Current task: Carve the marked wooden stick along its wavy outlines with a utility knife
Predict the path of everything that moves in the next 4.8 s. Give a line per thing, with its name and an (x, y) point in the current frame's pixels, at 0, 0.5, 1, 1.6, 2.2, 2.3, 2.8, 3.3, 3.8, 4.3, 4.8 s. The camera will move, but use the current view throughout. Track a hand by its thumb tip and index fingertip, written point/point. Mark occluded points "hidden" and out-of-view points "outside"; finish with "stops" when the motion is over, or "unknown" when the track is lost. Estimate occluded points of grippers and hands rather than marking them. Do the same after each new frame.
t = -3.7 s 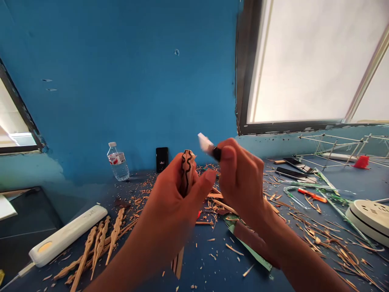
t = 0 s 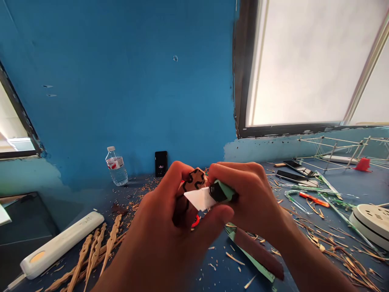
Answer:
wooden stick with wavy black outlines: (185, 193) (193, 178) (188, 191) (172, 225) (114, 126) (110, 127) (175, 226) (206, 183) (192, 194) (197, 202) (195, 178)
green and black utility knife: (221, 192) (218, 188) (213, 176) (242, 176) (244, 169) (242, 162) (250, 173) (250, 179) (224, 188) (220, 185) (223, 176)
left hand: (225, 208)/(200, 202) (221, 191)/(203, 199) (219, 182)/(202, 190) (195, 173)/(208, 174) (183, 159)/(189, 161) (172, 154)/(180, 158) (197, 188)/(199, 179) (211, 180)/(208, 167) (230, 209)/(219, 192) (216, 189)/(212, 192) (208, 178)/(211, 173)
right hand: (215, 194)/(223, 197) (209, 189)/(220, 194) (208, 180)/(216, 185) (204, 185)/(203, 173) (211, 159)/(214, 167) (214, 152)/(214, 151) (215, 169)/(203, 155) (219, 174)/(219, 154) (214, 185)/(233, 192) (215, 181)/(225, 190) (206, 182)/(218, 183)

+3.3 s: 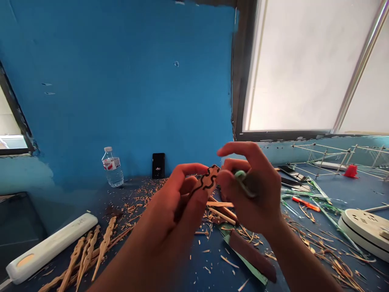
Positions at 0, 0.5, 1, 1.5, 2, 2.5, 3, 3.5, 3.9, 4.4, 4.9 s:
wooden stick with wavy black outlines: (204, 185) (190, 195) (195, 203) (194, 180) (195, 225) (197, 250) (191, 249) (180, 253) (170, 258) (174, 230) (149, 229)
green and black utility knife: (244, 182) (221, 190) (217, 187) (220, 179) (228, 175) (219, 181) (215, 192) (216, 194) (214, 197) (219, 188) (214, 187)
left hand: (209, 182)/(207, 169) (226, 209)/(216, 193) (213, 190)/(210, 194) (207, 180)/(209, 176) (201, 183)/(201, 185) (203, 183)/(210, 192) (199, 182)/(206, 192) (198, 186)/(204, 197) (196, 188)/(199, 201) (178, 163)/(181, 173) (178, 181)/(178, 188)
right hand: (216, 176)/(217, 157) (211, 187)/(229, 194) (212, 183)/(221, 192) (204, 184)/(215, 186) (218, 187)/(217, 180) (212, 192)/(222, 201) (214, 197)/(209, 209) (207, 203)/(212, 211) (201, 209)/(219, 215) (217, 186)/(208, 194) (209, 202)/(200, 194)

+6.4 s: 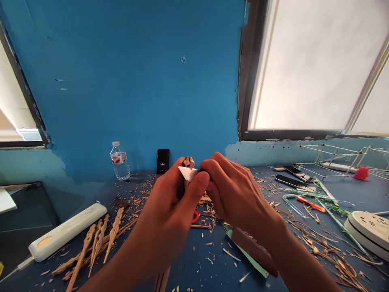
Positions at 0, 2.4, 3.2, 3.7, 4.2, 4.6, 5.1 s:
wooden stick with wavy black outlines: (182, 188) hidden (178, 180) (187, 186) (172, 139) (141, 182) (166, 258)
green and black utility knife: (201, 174) (214, 184) (212, 183) (230, 185) (228, 186) (190, 215) (214, 279)
right hand: (201, 177)/(203, 180) (208, 192)/(209, 193) (209, 191)/(205, 194) (229, 187)/(210, 180) (196, 178)/(201, 185) (160, 234)/(175, 230) outside

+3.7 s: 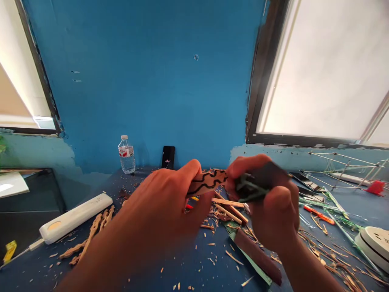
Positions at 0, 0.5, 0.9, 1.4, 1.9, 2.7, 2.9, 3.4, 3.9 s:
wooden stick with wavy black outlines: (202, 183) (187, 135) (155, 175) (169, 253) (172, 254) stops
green and black utility knife: (252, 186) (244, 187) (201, 213) (216, 279) (211, 290) (213, 289) (213, 290) (215, 289) (204, 277)
left hand: (208, 190)/(190, 199) (166, 136)/(117, 98) (139, 127)/(140, 132) (178, 208)/(170, 221) (179, 215)/(171, 222) stops
right hand: (253, 187)/(227, 178) (210, 176)/(215, 184) (170, 229)/(185, 226) outside outside outside outside outside (196, 279)/outside

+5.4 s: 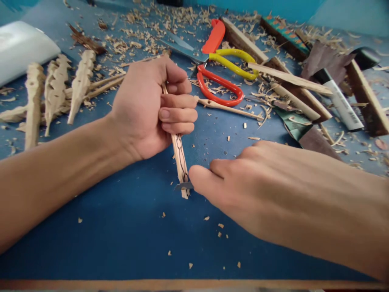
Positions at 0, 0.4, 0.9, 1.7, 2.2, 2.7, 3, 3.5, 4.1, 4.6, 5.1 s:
green and black utility knife: (210, 182) (240, 189) (241, 184) (243, 178) (250, 179) (242, 184) (232, 175) (239, 176) (254, 175) (215, 179) (238, 187)
left hand: (185, 84)/(162, 86) (181, 83)/(159, 89) (181, 82)/(160, 88) (178, 85)/(154, 91) (182, 83)/(161, 88) (183, 88)/(159, 90) (188, 87)/(164, 90) (188, 85)/(164, 89) (187, 87)/(164, 90) (184, 86)/(161, 88) (180, 82)/(159, 87)
right hand: (221, 183)/(223, 195) (215, 198)/(221, 196) (203, 203)/(214, 199) (220, 183)/(214, 193) (223, 186)/(220, 194) (211, 192)/(228, 194) (216, 174)/(226, 188) (203, 174)/(228, 190) (206, 180)/(221, 190) (222, 189)/(236, 199) (212, 202)/(232, 204)

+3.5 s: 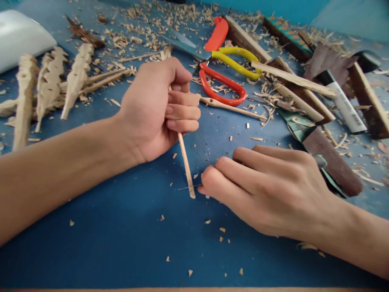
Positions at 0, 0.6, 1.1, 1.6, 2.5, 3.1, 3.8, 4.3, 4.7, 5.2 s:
wooden stick with wavy black outlines: (180, 136) (179, 137) (178, 139) (175, 141) (175, 141) (171, 139) (179, 139) stops
green and black utility knife: (243, 178) (258, 177) (216, 181) (241, 189) (248, 187) (249, 186) (238, 176) (230, 180) (228, 181) (226, 185)
left hand: (190, 81)/(165, 84) (189, 83)/(164, 86) (185, 82)/(161, 84) (181, 78)/(159, 82) (180, 82)/(153, 82) (180, 82)/(152, 83) (189, 82)/(174, 83) (190, 80)/(158, 91) (190, 83)/(164, 76) (186, 82)/(165, 86)
right hand: (204, 175)/(230, 193) (207, 181)/(223, 192) (223, 191)/(239, 203) (214, 205)/(234, 208) (204, 200)/(226, 203) (202, 200)/(219, 197) (211, 181)/(244, 184) (207, 187)/(245, 188) (203, 191)/(240, 187) (202, 193)/(241, 194)

